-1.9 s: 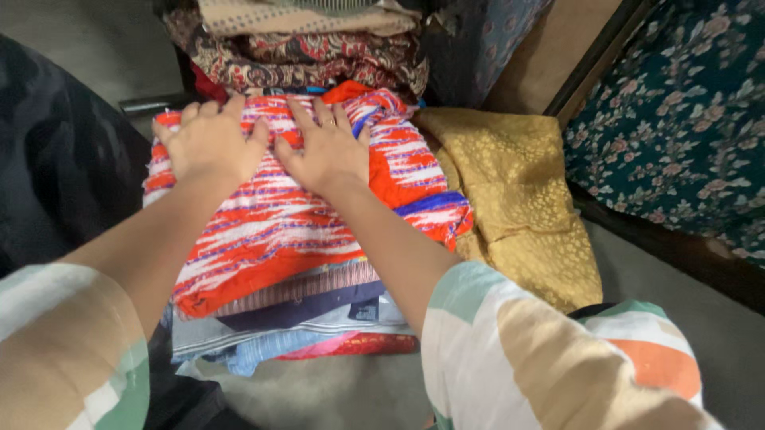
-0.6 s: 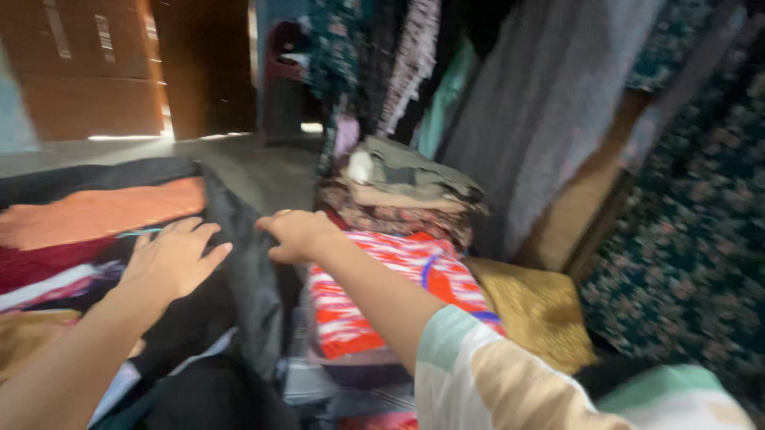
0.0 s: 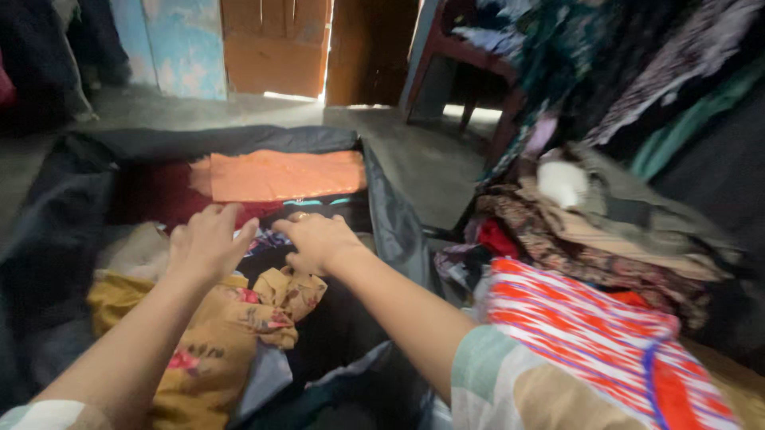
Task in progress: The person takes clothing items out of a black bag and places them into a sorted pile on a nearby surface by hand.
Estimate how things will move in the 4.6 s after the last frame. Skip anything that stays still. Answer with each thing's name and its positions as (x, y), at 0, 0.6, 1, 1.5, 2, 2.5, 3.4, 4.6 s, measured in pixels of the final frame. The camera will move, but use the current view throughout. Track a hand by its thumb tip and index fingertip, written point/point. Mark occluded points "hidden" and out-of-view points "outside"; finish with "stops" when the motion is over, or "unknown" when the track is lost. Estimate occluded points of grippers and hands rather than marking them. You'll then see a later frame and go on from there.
peach-orange folded cloth: (281, 176) (281, 176) (263, 160) (264, 158) (259, 191) (366, 150) (596, 297) (584, 318)
left hand: (254, 222)/(235, 208) (267, 189)/(259, 161) (255, 179)/(251, 172) (249, 164)/(230, 172) (270, 229)/(258, 225) (373, 97)/(388, 79) (531, 308)/(564, 283) (612, 303)/(600, 270)
right hand: (291, 264)/(276, 228) (271, 229)/(272, 190) (266, 227)/(269, 203) (269, 225)/(270, 202) (291, 272)/(288, 235) (390, 214)/(422, 151) (677, 408)/(673, 326) (623, 310)/(638, 288)

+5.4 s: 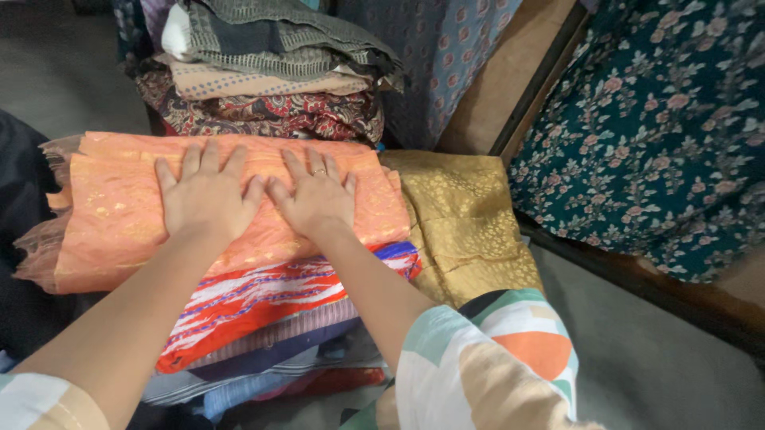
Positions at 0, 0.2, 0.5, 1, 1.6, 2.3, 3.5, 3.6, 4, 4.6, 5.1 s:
left hand: (259, 182)/(238, 145) (260, 194)/(235, 152) (253, 262)/(224, 200) outside outside outside outside outside outside outside outside
right hand: (270, 184)/(287, 148) (272, 194)/(289, 154) (256, 257)/(278, 193) (153, 281)/(152, 255) outside outside outside outside outside outside outside

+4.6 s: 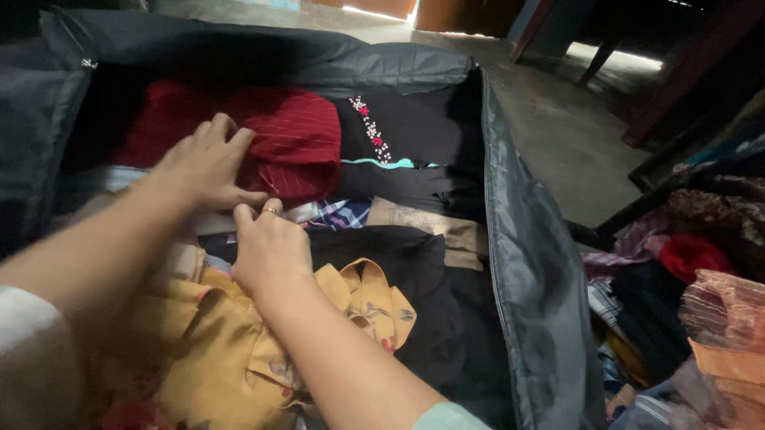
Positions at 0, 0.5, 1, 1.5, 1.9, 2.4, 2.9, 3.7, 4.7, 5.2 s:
dark red pinstriped garment: (251, 134) (242, 134) (250, 137) (236, 156) (209, 145) (189, 124) (134, 130) outside outside outside
left hand: (261, 202)/(248, 135) (240, 194)/(241, 136) (204, 197)/(242, 134) (309, 109)/(264, 73) (305, 161)/(293, 133) (211, 125)/(219, 130) (189, 100)/(188, 148) outside outside outside
right hand: (246, 256)/(252, 217) (245, 247)/(250, 215) (247, 249)/(251, 215) (188, 288)/(227, 222) (203, 289)/(234, 223) (202, 283)/(242, 224) (303, 285)/(287, 251) unknown

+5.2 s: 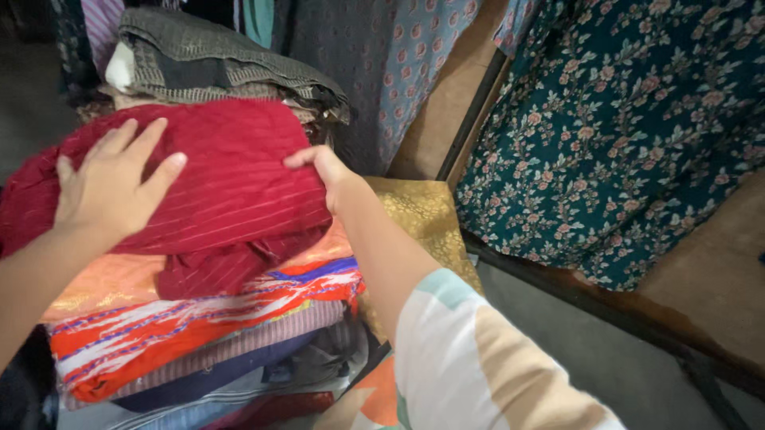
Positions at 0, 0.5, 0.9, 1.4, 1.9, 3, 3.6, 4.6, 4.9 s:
dark red pinstriped garment: (191, 191) (184, 224) stops
left hand: (189, 171)/(168, 130) (196, 183)/(178, 138) (190, 194)/(173, 156) (185, 195)/(160, 196) (181, 194)/(162, 188) (171, 236)/(148, 195) outside outside unknown
right hand: (294, 165)/(291, 171) (196, 173)/(203, 137) (200, 198)/(208, 161) (199, 195)/(210, 174) (199, 196)/(213, 170) (203, 236)/(204, 193) (83, 302)/(72, 269) outside outside

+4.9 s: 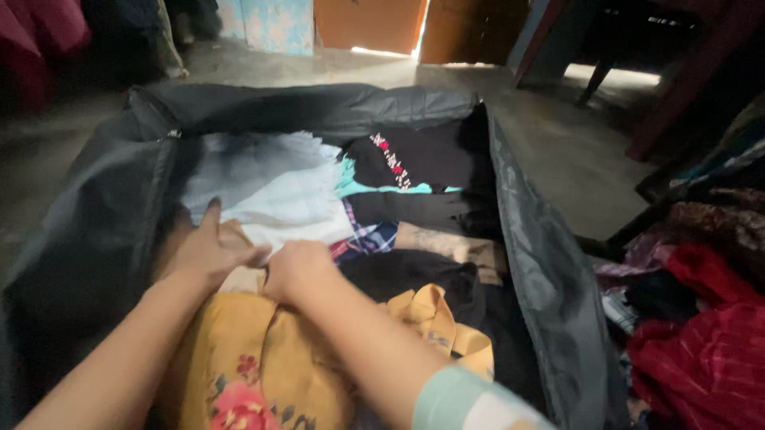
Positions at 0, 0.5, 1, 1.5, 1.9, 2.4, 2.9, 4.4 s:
white plaid frayed garment bundle: (265, 191) (265, 191) (265, 191) (276, 201) (265, 191) (248, 173) (250, 171) outside
left hand: (255, 243)/(213, 195) (181, 211)/(171, 223) (290, 224)/(271, 210) (225, 188)/(220, 193) (322, 257)/(307, 195) (224, 195)/(214, 197) (218, 183)/(214, 197) outside
right hand: (269, 281)/(285, 276) (272, 286)/(283, 276) (250, 286)/(282, 274) (270, 292)/(278, 284) (259, 293)/(268, 282) (271, 290)/(282, 279) (274, 298)/(289, 283) outside

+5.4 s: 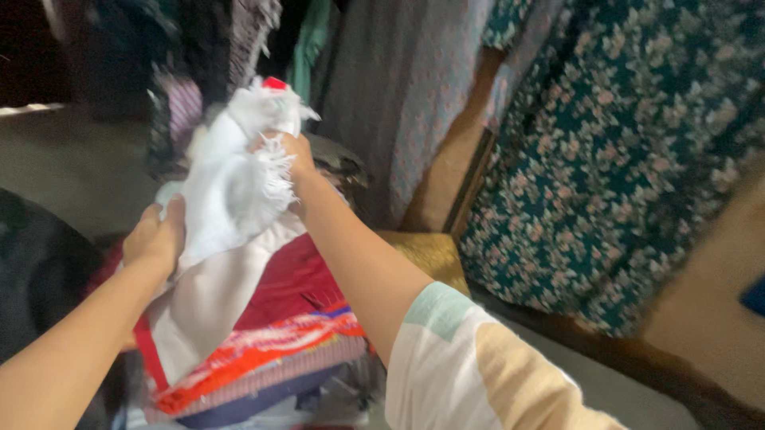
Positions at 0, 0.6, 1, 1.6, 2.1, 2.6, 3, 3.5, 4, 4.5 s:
white plaid frayed garment bundle: (233, 197) (204, 150) (245, 230) (281, 167) (257, 237) (249, 254) (258, 266) (269, 277) stops
left hand: (180, 199)/(164, 207) (100, 132)/(118, 133) (163, 220)/(141, 225) (250, 37)/(251, 41) (172, 194)/(168, 195) (182, 205)/(166, 176) (202, 192)/(182, 176) (262, 222)/(233, 205) stops
right hand: (254, 134)/(253, 131) (299, 102)/(287, 103) (352, 217)/(367, 215) (247, 177)/(246, 162) (364, 186)/(349, 194) (327, 201)/(352, 181) (274, 228)/(277, 203) (272, 230)/(283, 209) (272, 228)/(284, 203) (274, 227)/(284, 203)

